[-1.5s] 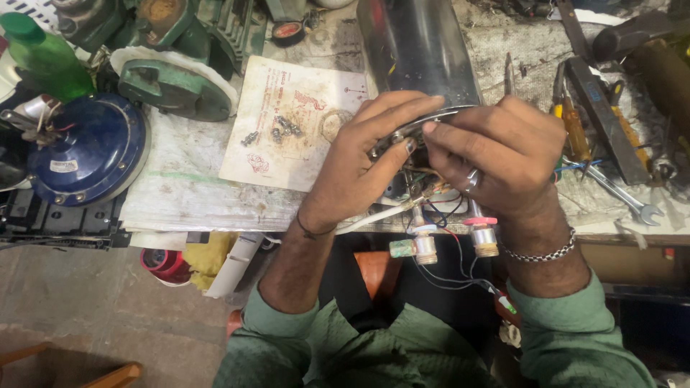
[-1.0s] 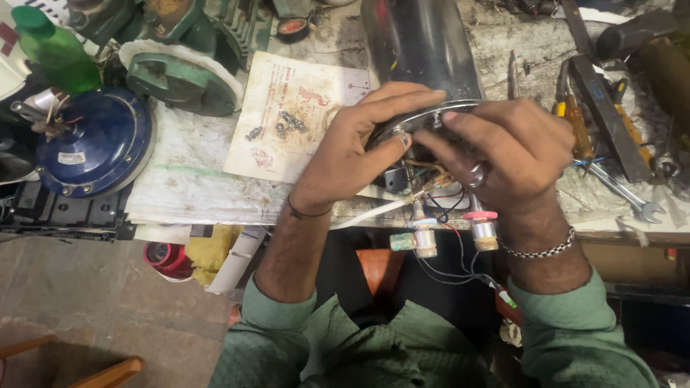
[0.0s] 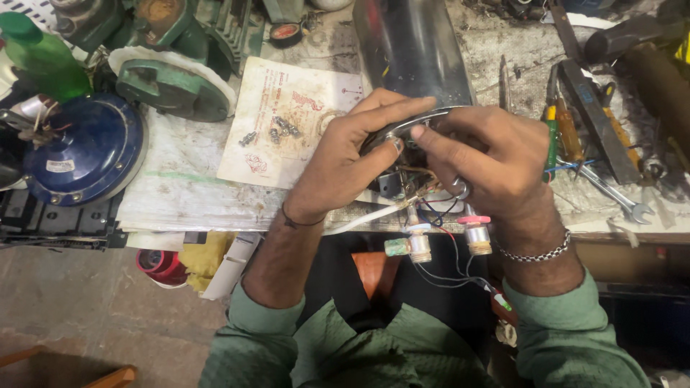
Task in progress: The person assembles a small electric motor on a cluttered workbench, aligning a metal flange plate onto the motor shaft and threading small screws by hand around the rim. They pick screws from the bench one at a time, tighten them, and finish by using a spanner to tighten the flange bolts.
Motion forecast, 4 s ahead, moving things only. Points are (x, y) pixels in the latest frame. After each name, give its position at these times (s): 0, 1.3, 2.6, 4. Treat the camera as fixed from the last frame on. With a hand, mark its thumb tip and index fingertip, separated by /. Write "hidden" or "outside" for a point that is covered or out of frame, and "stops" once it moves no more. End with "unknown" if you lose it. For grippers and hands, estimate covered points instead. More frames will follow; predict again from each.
steel cylinder with flange, pipes and wires: (423, 86) (422, 92) (422, 93) (422, 101)
small steel bolt: hidden (425, 124) (424, 118) (438, 131)
left hand: (393, 147)/(427, 105) (391, 111)/(427, 100) (401, 122)/(410, 109) (405, 146)/(415, 124)
right hand: (424, 144)/(423, 130) (422, 129)/(433, 122) (416, 142)/(441, 124) (449, 154)/(457, 133)

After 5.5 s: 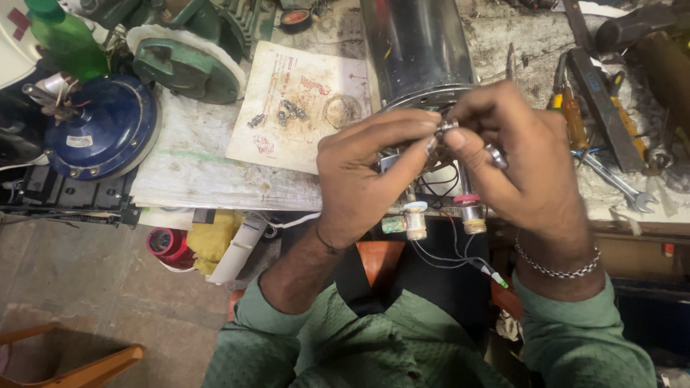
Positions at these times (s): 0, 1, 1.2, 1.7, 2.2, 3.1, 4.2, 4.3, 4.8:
steel cylinder with flange, pipes and wires: (425, 82) (425, 82) (425, 82) (425, 82) (425, 82) (430, 85) (443, 89) stops
small steel bolt: (445, 127) (451, 134) (455, 135) (301, 100) (298, 111) hidden hidden hidden hidden
left hand: (426, 144)/(430, 129) (430, 151)/(434, 129) (434, 151)/(436, 135) (302, 112)/(294, 93) (297, 127)/(292, 98) (394, 115)/(398, 77) (468, 123)/(489, 84) (463, 121)/(484, 85) (470, 120)/(486, 79)
right hand: (450, 127)/(460, 119) (451, 146)/(455, 122) (451, 139)/(464, 136) (537, 116)/(549, 97) (570, 96)/(552, 79) (492, 86)/(497, 76) (610, 83)/(588, 85) (611, 83)/(595, 87) (613, 80)/(600, 84)

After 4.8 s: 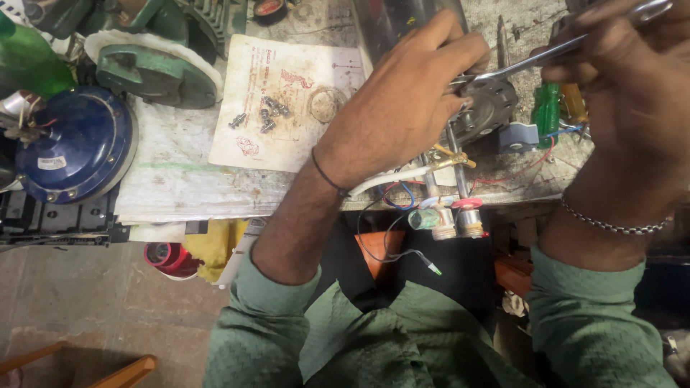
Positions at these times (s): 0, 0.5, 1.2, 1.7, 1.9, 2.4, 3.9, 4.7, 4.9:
silver open-ended spanner: (561, 48) (546, 60) (540, 43) (497, 81) (479, 97) (520, 141) (478, 146) (532, 74) (515, 104)
left hand: (463, 102)/(477, 58) (466, 104)/(473, 64) (462, 101)/(473, 65) (463, 104)/(487, 51) (464, 105)/(487, 63) (452, 94)/(477, 67) (447, 91)/(477, 49) (463, 54)/(474, 30) (462, 56)/(475, 30)
right hand: (608, 46)/(595, 51) (571, 57)/(580, 57) (573, 15)/(555, 31) (426, 112)/(435, 85) (465, 151)/(445, 141) (502, 191)/(506, 145) (473, 183)/(478, 153) (527, 74)/(546, 63) (501, 103)/(501, 100)

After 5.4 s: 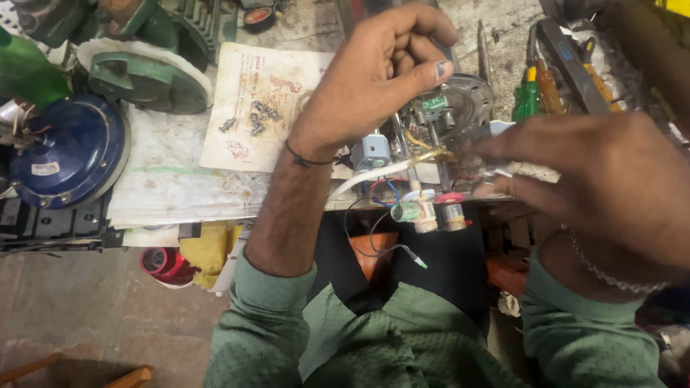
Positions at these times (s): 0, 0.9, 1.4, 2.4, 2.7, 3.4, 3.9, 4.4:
silver open-ended spanner: (466, 156) hidden hidden hidden (616, 100) hidden hidden hidden
left hand: (447, 71)/(454, 41) (435, 73)/(429, 65) (428, 70)/(420, 63) (431, 69)/(428, 55) (437, 64)/(438, 49) (430, 64)/(434, 46) (429, 64)/(429, 31) (435, 63)/(438, 24)
right hand: (505, 183)/(474, 155) (454, 245)/(463, 234) (468, 258)/(456, 238) (492, 286)/(473, 266) (651, 109)/(642, 82) (434, 98)/(464, 80) (426, 99)/(451, 100) (429, 93)/(452, 98)

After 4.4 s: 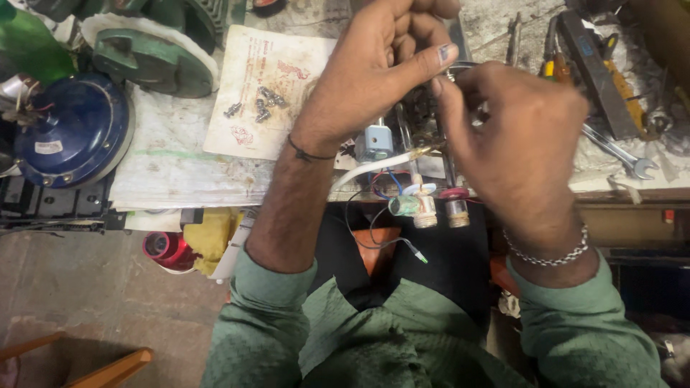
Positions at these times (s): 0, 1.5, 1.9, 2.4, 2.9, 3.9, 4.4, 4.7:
left hand: (449, 55)/(453, 13) (452, 57)/(457, 13) (450, 59)/(453, 23) (448, 55)/(456, 21) (447, 57)/(453, 27) stops
right hand: (441, 86)/(465, 91) (434, 99)/(473, 92) (435, 96)/(473, 92) (438, 93)/(467, 98) (430, 86)/(460, 88) (428, 98)/(469, 93) (424, 104)/(467, 95) (427, 104)/(468, 98)

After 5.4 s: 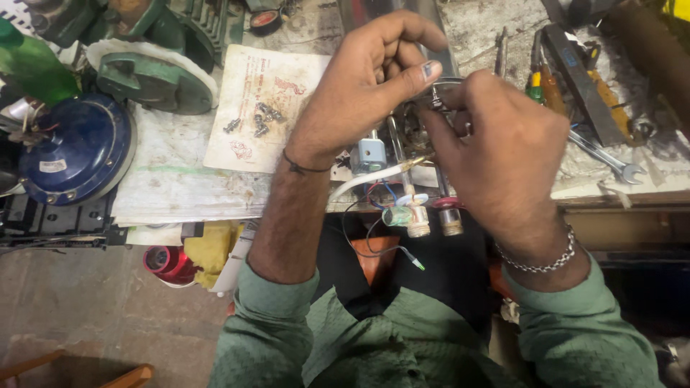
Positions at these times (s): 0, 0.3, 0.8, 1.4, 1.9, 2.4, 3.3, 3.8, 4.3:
steel cylinder with flange, pipes and wires: (408, 79) (409, 78) (407, 77) (407, 78) (407, 77) (406, 77) (416, 85) (405, 89) (382, 91)
left hand: (438, 70)/(442, 47) (440, 70)/(444, 40) (437, 71)/(439, 42) (436, 72)/(442, 40) (435, 70)/(441, 39) (436, 71)/(440, 41) (424, 69)/(426, 46) (395, 77)/(392, 50) (343, 102)/(340, 96)
right hand: (417, 110)/(457, 106) (423, 107)/(456, 106) (424, 108)/(452, 103) (422, 121)/(458, 115) (428, 111)/(457, 110) (420, 107)/(446, 108) (474, 166)/(471, 156) (466, 163)/(463, 158) (466, 172)/(480, 160)

